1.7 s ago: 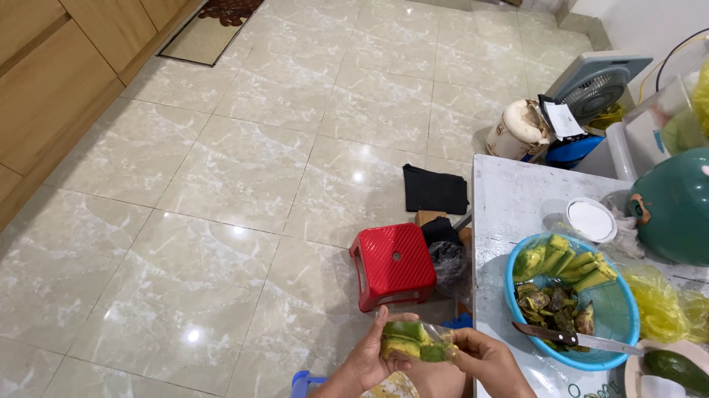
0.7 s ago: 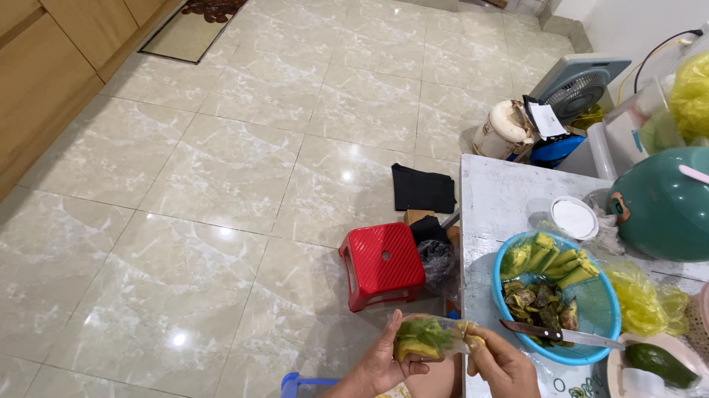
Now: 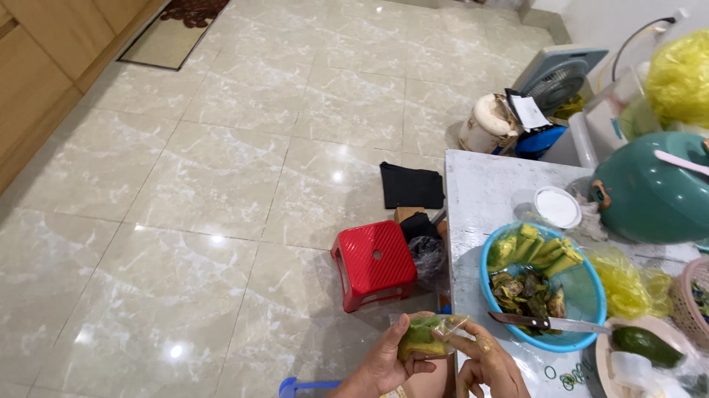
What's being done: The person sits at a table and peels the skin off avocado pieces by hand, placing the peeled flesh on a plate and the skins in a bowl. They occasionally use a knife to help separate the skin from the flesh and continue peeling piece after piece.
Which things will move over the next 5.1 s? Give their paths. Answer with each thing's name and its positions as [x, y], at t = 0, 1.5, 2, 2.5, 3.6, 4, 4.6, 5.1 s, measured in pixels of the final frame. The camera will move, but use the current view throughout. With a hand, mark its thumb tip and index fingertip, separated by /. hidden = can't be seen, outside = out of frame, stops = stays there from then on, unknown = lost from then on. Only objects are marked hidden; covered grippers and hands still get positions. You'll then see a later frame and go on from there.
clear plastic bag of avocado pieces: [428, 335] [444, 366] [443, 378] [448, 375] [448, 376] [461, 385] [471, 380] [493, 394]
left hand: [401, 314]/[430, 316] [444, 348]/[452, 353] [447, 351]/[457, 359] [445, 348]/[458, 360] [439, 345]/[452, 352] [448, 346]/[467, 361] [452, 335]/[477, 359] [476, 349]/[501, 373]
right hand: [485, 330]/[467, 325] [499, 391]/[473, 364] [498, 392]/[469, 377] [500, 393]/[475, 371] outside outside outside outside

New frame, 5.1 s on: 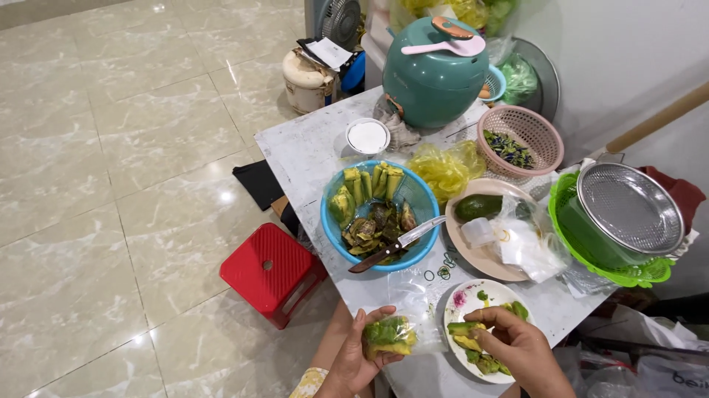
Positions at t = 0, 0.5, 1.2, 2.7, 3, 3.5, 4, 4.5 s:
clear plastic bag of avocado pieces: [392, 335] [401, 335] [410, 330] [442, 307] stops
peeled avocado slice: [464, 328] [458, 329] [439, 325] [464, 300] [466, 301] [456, 312] [446, 297] [452, 301]
left hand: [360, 309]/[393, 311] [368, 309]/[401, 311] [371, 302]/[407, 305] [421, 299]/[438, 285] [425, 302]/[438, 286] [424, 297]/[438, 281] [420, 292]/[435, 277] [434, 301]/[445, 284]
right hand: [478, 331]/[471, 319] [465, 327]/[466, 324] [487, 326]/[472, 312] [527, 309]/[502, 278] [518, 306]/[501, 277] [523, 315]/[501, 277] [509, 314]/[492, 275] [515, 308]/[498, 271]

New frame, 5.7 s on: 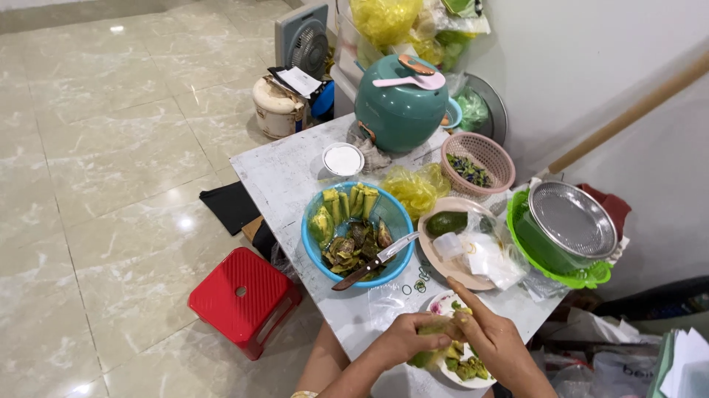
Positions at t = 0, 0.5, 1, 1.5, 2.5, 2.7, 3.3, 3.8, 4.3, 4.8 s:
clear plastic bag of avocado pieces: [432, 341] [409, 346] [416, 336] [412, 330] [409, 333] [411, 336] [404, 369] [412, 389] [407, 385] [414, 348]
left hand: [446, 342]/[451, 327] [416, 321]/[423, 322] [418, 318]/[420, 300] [429, 335]/[419, 307] [413, 320]/[415, 303] [412, 314]/[419, 308] [416, 346]/[420, 354] [435, 371]/[435, 378] [434, 375]/[436, 383] [428, 341]/[436, 338]
right hand: [459, 313]/[454, 281] [486, 315]/[469, 289] [480, 334]/[456, 305] [490, 336]/[469, 304] [475, 333]/[453, 302] [468, 333]/[445, 303] [453, 351]/[427, 304] [439, 362]/[408, 335] [443, 329]/[419, 320] [492, 328]/[464, 315]

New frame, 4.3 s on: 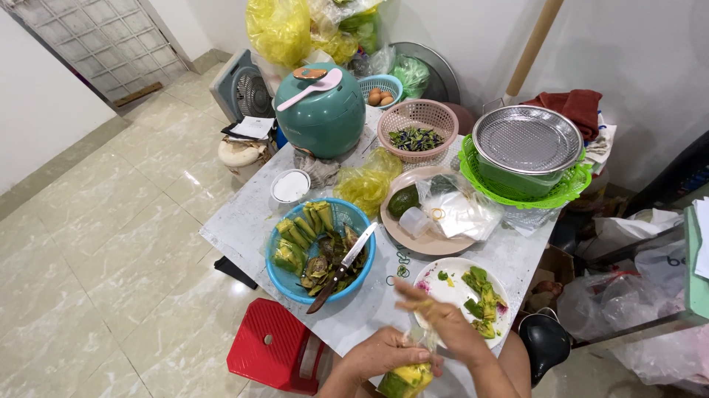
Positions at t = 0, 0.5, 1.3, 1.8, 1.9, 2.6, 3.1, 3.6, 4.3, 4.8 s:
clear plastic bag of avocado pieces: [408, 374] [401, 336] [299, 242] [304, 242] [304, 242] [309, 240] [303, 242] stops
small clear plastic cup: [415, 222] [415, 222] [415, 222] [415, 222] [415, 222] [415, 222] [415, 222] [412, 222] [405, 234] [385, 322]
left hand: [425, 355]/[433, 361] [405, 325]/[416, 319] [293, 232]/[291, 229] [290, 235]/[272, 220] [290, 237]/[274, 222] [310, 233]/[304, 233] [350, 221]/[356, 214] [408, 227]/[421, 211] [406, 256]/[395, 220] [398, 343]/[369, 302]
right hand: [418, 307]/[397, 307] [463, 287]/[438, 284] [500, 287]/[473, 280] [502, 294]/[495, 296] [504, 295]/[496, 293] [501, 299]/[494, 289] [493, 300]/[488, 290] [495, 318]/[484, 306] [443, 332]/[435, 319] [441, 315]/[439, 307]

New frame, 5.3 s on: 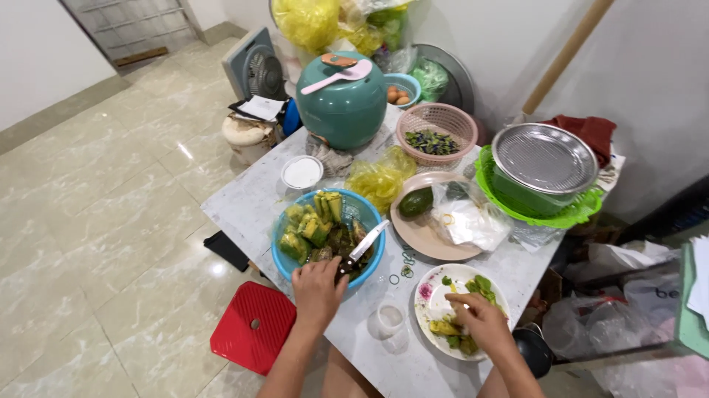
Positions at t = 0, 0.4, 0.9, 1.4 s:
knife with brown wooden handle: [351, 259] [356, 276] [414, 355] [419, 367]
left hand: [346, 276]/[337, 256] [354, 288]/[355, 274] [402, 395]/[400, 364] outside/[408, 372]
right hand: [457, 305]/[450, 300] [470, 302]/[454, 301] [492, 300]/[478, 296] [495, 305]/[481, 300]

